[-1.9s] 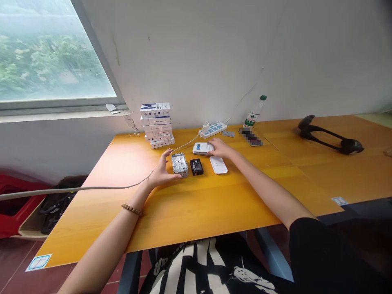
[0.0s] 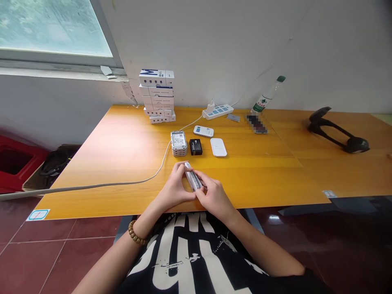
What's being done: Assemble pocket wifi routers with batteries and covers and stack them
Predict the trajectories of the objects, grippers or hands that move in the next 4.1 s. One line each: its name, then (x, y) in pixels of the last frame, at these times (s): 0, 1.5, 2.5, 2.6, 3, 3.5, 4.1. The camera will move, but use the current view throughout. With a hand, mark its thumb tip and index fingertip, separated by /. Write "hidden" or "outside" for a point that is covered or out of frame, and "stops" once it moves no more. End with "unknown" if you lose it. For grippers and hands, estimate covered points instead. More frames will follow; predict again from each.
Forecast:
pocket wifi router body: (192, 178) (192, 177) (196, 177) (197, 177) (196, 178) (187, 156) (180, 138)
white router back cover: (195, 178) (220, 145) stops
black router battery: hidden (192, 175) (195, 174) (197, 174) (200, 176) (209, 132) (197, 143)
left hand: (199, 191)/(193, 172) (185, 193)/(195, 169) (196, 193)/(196, 156) (197, 193)/(198, 157) (197, 197)/(197, 157) (187, 171)/(185, 140) (180, 151)/(178, 126)
right hand: (200, 188)/(190, 168) (224, 155)/(216, 138) (191, 169)/(194, 168) (192, 166)/(195, 167) (197, 186)/(200, 180) (207, 125)/(204, 125) (195, 152)/(192, 137)

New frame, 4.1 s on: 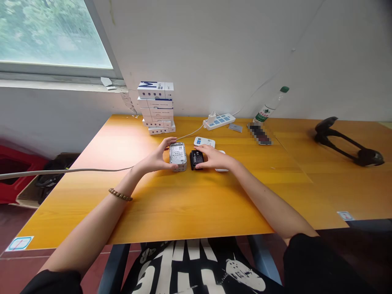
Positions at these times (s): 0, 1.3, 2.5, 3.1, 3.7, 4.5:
pocket wifi router body: (205, 144) (205, 140) (223, 190) (218, 189) (217, 194) (214, 199)
white router back cover: (205, 142) (205, 139) (215, 188) (212, 189) (218, 193) (224, 166)
left hand: (178, 168)/(177, 140) (165, 158)/(157, 132) (217, 205)/(203, 172) (217, 206)/(205, 173) (217, 214)/(209, 178) (201, 223)/(208, 196)
right hand: (195, 167)/(191, 150) (207, 149)/(200, 140) (215, 203)/(201, 174) (215, 205)/(200, 178) (226, 202)/(215, 183) (229, 180)/(212, 157)

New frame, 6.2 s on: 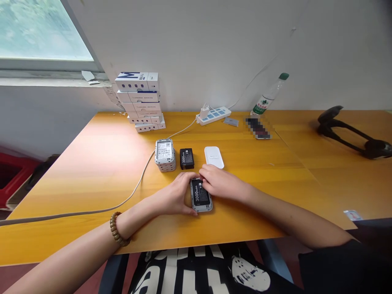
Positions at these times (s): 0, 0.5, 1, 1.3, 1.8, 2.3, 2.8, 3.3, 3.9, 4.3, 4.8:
pocket wifi router body: (201, 194) (201, 194) (201, 195) (201, 195) (201, 194) (203, 204) (163, 147) stops
black router battery: (200, 193) (200, 192) (200, 192) (201, 192) (203, 200) (187, 150) (186, 156) stops
left hand: (196, 218)/(199, 178) (197, 217)/(198, 177) (197, 218)/(199, 177) (196, 218)/(200, 177) (198, 218)/(200, 179) (194, 228)/(206, 193) (162, 161)/(156, 138) (163, 163)/(160, 138) (157, 153)/(155, 133) (155, 144)/(159, 144) unknown
right hand: (203, 180)/(202, 183) (204, 177)/(199, 182) (203, 182)/(200, 183) (202, 180)/(200, 183) (212, 205)/(215, 200) (187, 142)/(188, 142) (184, 164)/(180, 149) (188, 167)/(179, 149) (199, 139)/(195, 132) (217, 136)/(216, 137) (218, 144)/(214, 138)

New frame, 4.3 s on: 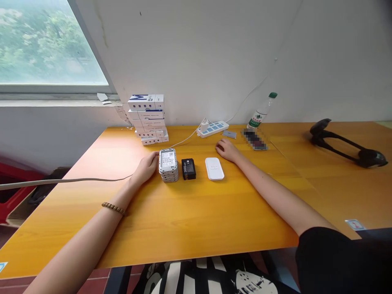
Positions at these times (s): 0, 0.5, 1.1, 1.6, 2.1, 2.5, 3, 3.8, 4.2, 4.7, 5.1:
pocket wifi router body: (168, 160) (168, 160) (168, 160) (168, 161) (194, 211) (194, 207) (193, 204) stops
white router back cover: (214, 168) (214, 168) (214, 168) (214, 168) (214, 168) (214, 168) (214, 168) (213, 168) (213, 167) (196, 197) (193, 196)
black router battery: (189, 167) (189, 167) (189, 167) (189, 167) (204, 159) (197, 198) (193, 200) (193, 200) (193, 201) (190, 201) hidden
right hand: (216, 148)/(216, 148) (218, 155)/(214, 149) (221, 150)/(217, 147) (190, 177)/(183, 164) (202, 171)/(205, 160) (198, 214)/(196, 196) (196, 210)/(187, 198) (212, 184)/(207, 158) (212, 183)/(207, 158) (197, 229)/(186, 181) (195, 223)/(190, 190)

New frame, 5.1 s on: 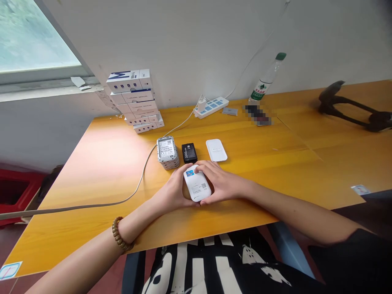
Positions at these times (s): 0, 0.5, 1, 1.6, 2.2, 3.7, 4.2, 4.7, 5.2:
pocket wifi router body: (197, 186) (200, 188) (200, 187) (200, 185) (199, 184) (195, 178) (196, 176) (196, 179) (202, 190)
white router back cover: (197, 183) (201, 185) (201, 185) (201, 190) (200, 187) (195, 178) (197, 174) (196, 177) (203, 188)
left hand: (199, 207)/(190, 165) (203, 209)/(197, 169) (200, 203)/(200, 171) (191, 185)/(192, 188) (195, 190)/(195, 181) (191, 175)/(192, 184) (195, 176)/(187, 193) (189, 167)/(177, 184) (196, 175)/(183, 190)
right hand: (202, 206)/(194, 175) (202, 206)/(194, 175) (198, 175)/(197, 168) (202, 189)/(206, 190) (197, 190)/(195, 191) (195, 192)/(193, 192) (199, 177)/(210, 189) (199, 168)/(199, 182) (207, 212)/(186, 169)

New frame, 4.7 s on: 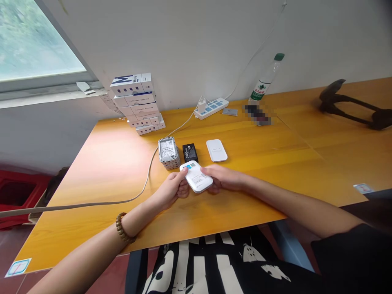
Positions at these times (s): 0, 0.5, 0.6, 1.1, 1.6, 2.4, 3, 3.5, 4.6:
pocket wifi router body: (168, 149) (168, 149) (168, 149) (167, 150) (167, 150) (201, 192) (202, 187) stops
white router back cover: (216, 150) (216, 150) (216, 150) (216, 150) (216, 150) (216, 150) (216, 150) (216, 150) (202, 181)
black router battery: (190, 152) (190, 152) (190, 152) (190, 152) (190, 152) (192, 152) (202, 182) (202, 183) hidden
pocket wifi router body: (196, 178) (202, 188) (202, 189) (237, 143) (235, 146) stops
white router back cover: (196, 176) (203, 187) (203, 187) (237, 140) (234, 144) stops
left hand: (189, 167)/(178, 184) (196, 174)/(183, 190) (197, 174)/(185, 192) (172, 158)/(167, 151) (173, 162)/(165, 141) (201, 219)/(197, 188) (203, 207)/(198, 170) (204, 207)/(202, 173) (203, 206)/(198, 168)
right hand: (199, 168)/(199, 182) (208, 211)/(186, 169) (208, 210)/(187, 169) (238, 153)/(232, 130) (236, 155)/(228, 129) (194, 162)/(186, 148) (203, 194)/(194, 183) (220, 216)/(201, 202) (212, 200)/(203, 177)

